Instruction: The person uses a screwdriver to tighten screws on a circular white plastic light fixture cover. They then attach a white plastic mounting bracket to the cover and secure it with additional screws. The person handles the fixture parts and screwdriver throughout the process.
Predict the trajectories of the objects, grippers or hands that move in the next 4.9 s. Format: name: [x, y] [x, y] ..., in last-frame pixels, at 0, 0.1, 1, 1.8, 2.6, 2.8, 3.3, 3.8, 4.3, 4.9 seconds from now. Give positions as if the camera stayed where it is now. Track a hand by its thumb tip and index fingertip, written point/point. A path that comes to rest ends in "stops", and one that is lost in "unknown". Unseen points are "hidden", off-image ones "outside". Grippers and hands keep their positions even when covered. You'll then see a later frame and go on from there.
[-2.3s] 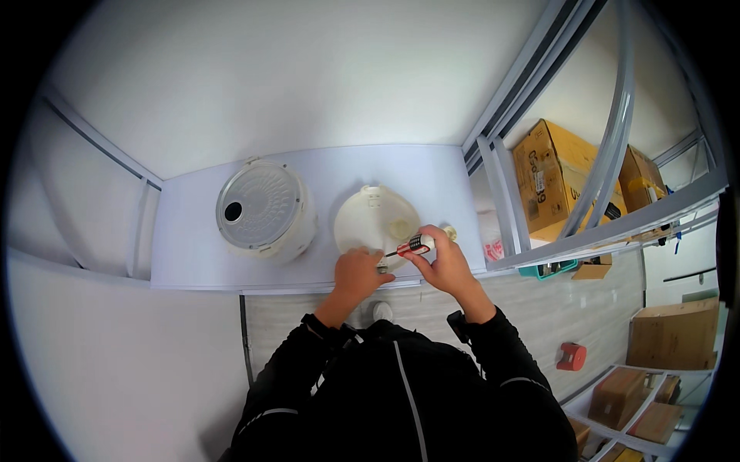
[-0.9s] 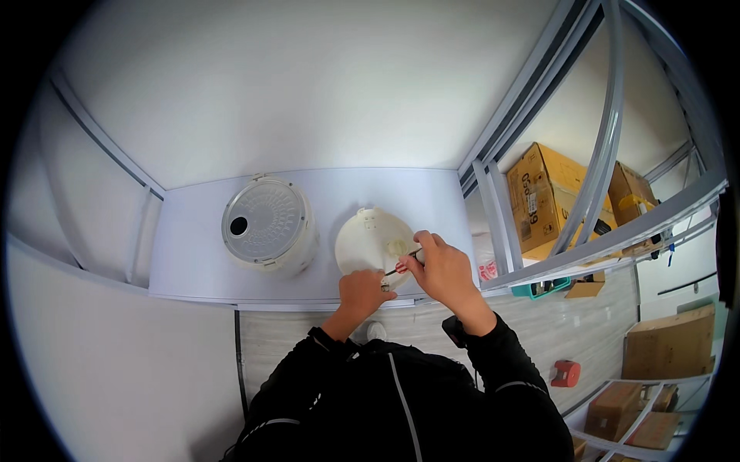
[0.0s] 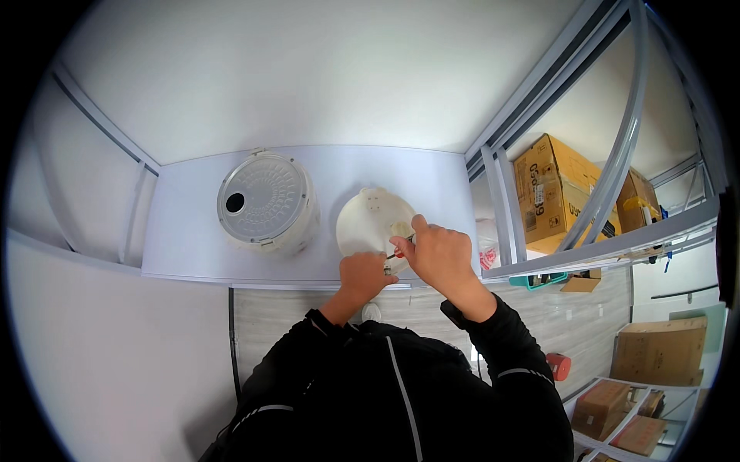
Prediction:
stars-and-stripes screwdriver: [402, 249] [406, 246] [404, 248] [431, 236] [426, 284] [413, 302] [399, 332] [393, 345] [389, 359] [401, 351]
small metal screw: hidden hidden hidden hidden [367, 272] [351, 281] [344, 288] [345, 302] [343, 306] [354, 311]
left hand: [395, 281]/[381, 266] [394, 281]/[380, 266] [396, 281]/[380, 268] [390, 270]/[381, 248] [362, 272]/[358, 275] [349, 283]/[348, 283] [339, 295]/[337, 285] [341, 304]/[342, 296] [341, 310]/[341, 302] [353, 314]/[353, 306]
right hand: [410, 251]/[419, 229] [406, 249]/[416, 228] [402, 257]/[416, 238] [436, 242]/[445, 226] [435, 291]/[448, 279] [426, 310]/[438, 300] [412, 341]/[425, 332] [404, 353]/[417, 343] [400, 366]/[411, 356] [407, 363]/[422, 346]

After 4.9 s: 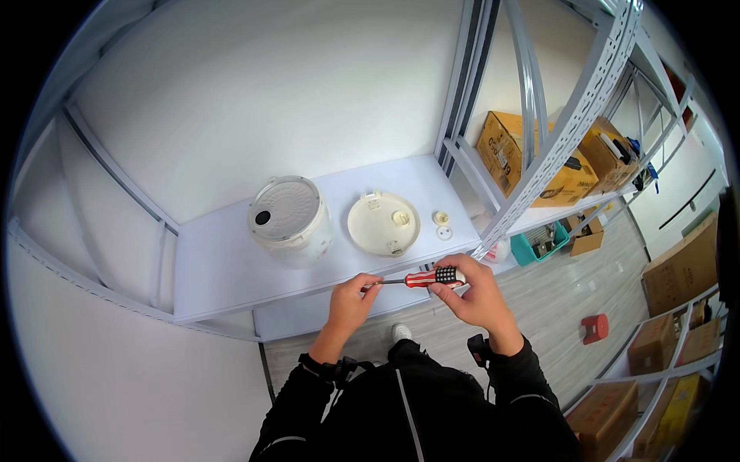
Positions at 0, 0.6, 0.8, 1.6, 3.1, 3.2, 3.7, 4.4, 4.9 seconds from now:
stars-and-stripes screwdriver: [425, 278] [428, 241] [422, 232] [410, 225] [425, 225] [428, 224] [432, 212] stops
small metal screw: [379, 283] [394, 241] [393, 232] [390, 231] [407, 216] [408, 216] [408, 209] [406, 208] [405, 202]
left hand: [380, 286]/[378, 279] [391, 265]/[382, 247] [401, 262]/[388, 241] [406, 259]/[391, 239] [419, 259]/[405, 229] [419, 257]/[404, 227] [415, 256]/[399, 227] [414, 250]/[397, 221] [412, 249]/[397, 219]
right hand: [434, 289]/[440, 267] [437, 250]/[441, 232] [427, 241]/[430, 225] [412, 233]/[412, 215] [429, 232]/[437, 218] [433, 231]/[442, 218] [435, 216]/[439, 205] [437, 214]/[442, 200] [430, 214]/[435, 198]

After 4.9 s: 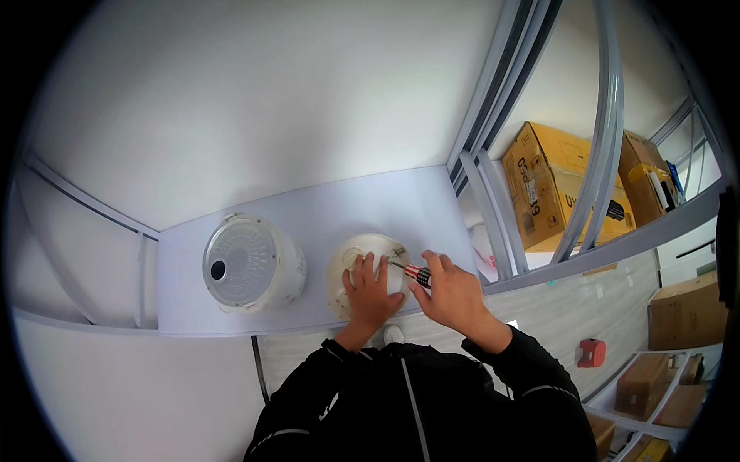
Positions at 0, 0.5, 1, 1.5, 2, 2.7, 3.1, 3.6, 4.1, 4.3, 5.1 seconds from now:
stars-and-stripes screwdriver: [416, 274] [412, 264] [410, 260] [405, 257] [407, 257] [455, 233] [483, 255] [505, 295] [519, 307] [515, 305] [505, 300]
round white plastic cover: [369, 277] [370, 276] [368, 269] [366, 264] [367, 263] [364, 262] [373, 269] [364, 268] stops
left hand: [399, 294]/[384, 259] [399, 295]/[385, 259] [393, 294]/[389, 257] [389, 291]/[388, 255] [392, 287]/[385, 250] [394, 272]/[367, 242] [383, 275]/[366, 244] [435, 281]/[436, 278] stops
right hand: [419, 280]/[429, 260] [409, 270]/[425, 246] [408, 267]/[426, 246] [405, 269]/[420, 249] [412, 270]/[418, 255] [453, 241]/[473, 222] [476, 256]/[504, 238] [498, 303]/[530, 279] [511, 314]/[541, 294] [509, 313]/[537, 293] [501, 308]/[528, 287]

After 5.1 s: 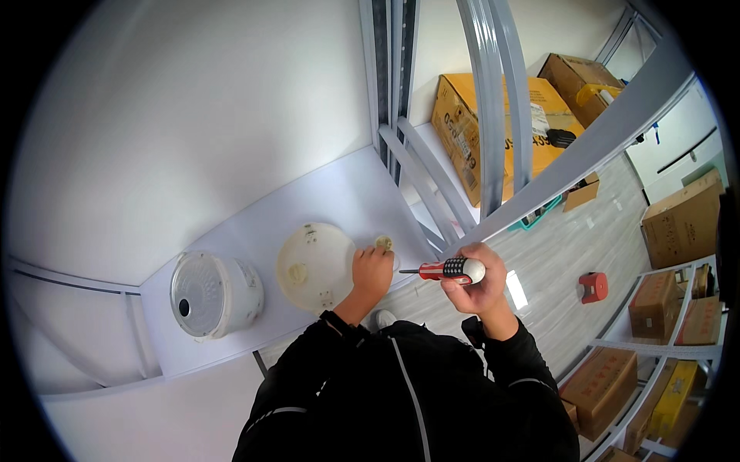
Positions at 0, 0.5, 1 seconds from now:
stars-and-stripes screwdriver: [442, 270] [459, 275] [416, 245]
left hand: [386, 260]/[387, 263] [389, 261]/[389, 262] [339, 235]/[342, 230]
right hand: [441, 279]/[463, 250] [454, 286]/[483, 259] [429, 269]/[459, 232]

